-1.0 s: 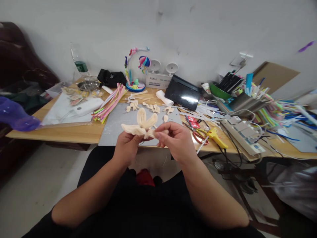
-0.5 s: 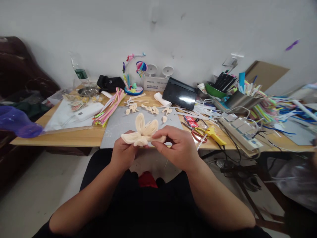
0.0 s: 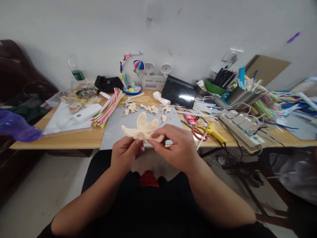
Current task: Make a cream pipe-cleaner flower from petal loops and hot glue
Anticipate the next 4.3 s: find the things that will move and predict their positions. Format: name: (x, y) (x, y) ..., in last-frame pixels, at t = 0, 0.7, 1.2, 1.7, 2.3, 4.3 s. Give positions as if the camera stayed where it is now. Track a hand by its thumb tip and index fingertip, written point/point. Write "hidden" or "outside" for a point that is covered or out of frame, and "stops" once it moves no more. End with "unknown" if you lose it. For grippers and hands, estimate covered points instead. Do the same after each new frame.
cream pipe-cleaner flower on wire stem: (141, 130) (140, 133) (138, 133) (136, 137) (137, 137) (110, 145)
cream pipe-cleaner petal loop: (158, 139) (145, 149) (142, 148) (131, 150) (135, 150) hidden
left hand: (140, 142)/(142, 143) (137, 141)/(140, 141) (134, 139)/(137, 140) (138, 139)/(139, 138) (137, 137)/(139, 139) (117, 146)/(118, 151)
right hand: (152, 140)/(152, 140) (141, 147)/(143, 147) (136, 150)/(140, 147) (132, 148)/(131, 137) (135, 146)/(132, 137) (155, 133)/(151, 131)

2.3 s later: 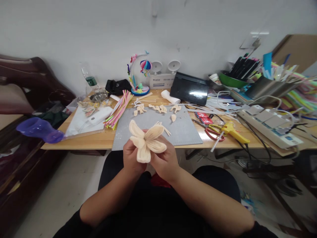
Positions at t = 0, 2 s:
cream pipe-cleaner flower on wire stem: (146, 140) (120, 148)
left hand: (146, 140)/(147, 142) (127, 149)/(128, 154)
right hand: (144, 150)/(140, 141) (165, 134)/(160, 132)

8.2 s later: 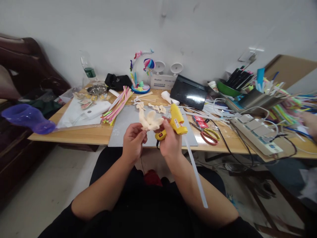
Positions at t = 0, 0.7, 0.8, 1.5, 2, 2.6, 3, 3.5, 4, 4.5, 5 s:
cream pipe-cleaner flower on wire stem: (150, 121) (135, 114) (135, 114) (135, 114) (134, 115) (127, 110) (128, 107) (135, 107) (124, 112) (119, 117) (126, 119)
yellow hot glue gun: (176, 120) (158, 142) (158, 143) (157, 142) (157, 142) (249, 135) outside (235, 132) (204, 129) (210, 134) (210, 134)
left hand: (146, 131)/(142, 127) (137, 126)/(131, 123) (137, 126)/(131, 123) (137, 126)/(131, 124) (136, 126)/(130, 124) (132, 122)/(125, 119) (135, 119)/(128, 117) (141, 119)/(134, 115) (130, 123)/(125, 120) (126, 125)/(121, 123) (132, 127)/(126, 125)
right hand: (165, 121)/(164, 119) (149, 148)/(151, 148) (149, 149)/(153, 150) (149, 147)/(155, 152) (151, 148)/(155, 152) (235, 138)/(238, 142) (301, 142)/(295, 147) (232, 134)/(229, 141) (204, 125)/(201, 126) (176, 130)/(176, 131) (166, 134)/(169, 132)

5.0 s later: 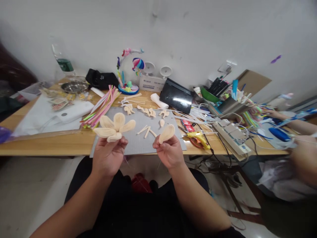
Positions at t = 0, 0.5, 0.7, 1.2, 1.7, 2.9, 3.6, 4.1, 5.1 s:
cream pipe-cleaner flower on wire stem: (114, 128) (122, 125) (123, 129) (131, 144) (129, 139) (136, 133) (135, 133) (133, 133) (129, 138)
cream pipe-cleaner petal loop: (167, 133) (133, 132) (130, 136) (140, 155) (136, 148) hidden hidden hidden hidden
left hand: (121, 137)/(114, 134) (125, 138)/(119, 138) (127, 138)/(120, 137) (131, 149)/(122, 147) (130, 146)/(121, 143) (134, 145)/(130, 143) (134, 144)/(130, 140) (131, 145)/(130, 142) (128, 145)/(125, 141)
right hand: (162, 145)/(163, 142) (136, 140)/(135, 139) (134, 142)/(131, 141) (138, 153)/(137, 151) (138, 150)/(136, 149) (146, 142)/(141, 144) (142, 144)/(138, 145) (138, 144)/(140, 144) (128, 159)/(133, 139)

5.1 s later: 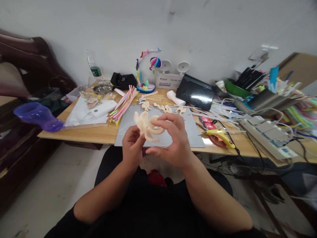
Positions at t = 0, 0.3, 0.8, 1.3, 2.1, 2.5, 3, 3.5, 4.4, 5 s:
cream pipe-cleaner flower on wire stem: (147, 126) (146, 130) (153, 126) (155, 121) (157, 124) (161, 124) (161, 125) (150, 120) (140, 110) (150, 104)
left hand: (146, 133)/(144, 130) (146, 138)/(144, 132) (151, 145)/(149, 130) (152, 136)/(153, 130) (152, 133)/(155, 132) (154, 132)/(154, 131) (155, 134)/(155, 133) (147, 129)/(145, 131) (141, 123)/(142, 123) (148, 119)/(151, 119)
right hand: (147, 143)/(151, 126) (150, 141)/(150, 135) (159, 135)/(157, 135) (164, 134)/(163, 125) (164, 135)/(161, 137) (160, 133)/(161, 132) (158, 132)/(158, 129) (161, 134)/(160, 134) (170, 142)/(173, 146) (163, 177)/(156, 177)

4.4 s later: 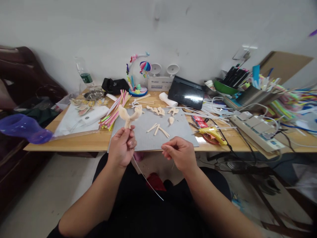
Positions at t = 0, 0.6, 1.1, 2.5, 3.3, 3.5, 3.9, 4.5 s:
cream pipe-cleaner flower on wire stem: (129, 115) (139, 109) (149, 103) (146, 119) (154, 127) (154, 127) (143, 118) (149, 121)
left hand: (131, 128)/(132, 128) (138, 123)/(141, 124) (150, 116)/(150, 121) (144, 129)/(144, 130) (148, 135)/(149, 135) (146, 134)/(148, 135) (139, 129)/(141, 130) (142, 134)/(145, 135)
right hand: (161, 145)/(164, 149) (154, 183)/(148, 182) (162, 189)/(157, 190) (176, 142)/(175, 144) (149, 134)/(151, 132) (149, 137)/(151, 132) (153, 138)/(153, 138) (144, 129)/(147, 131)

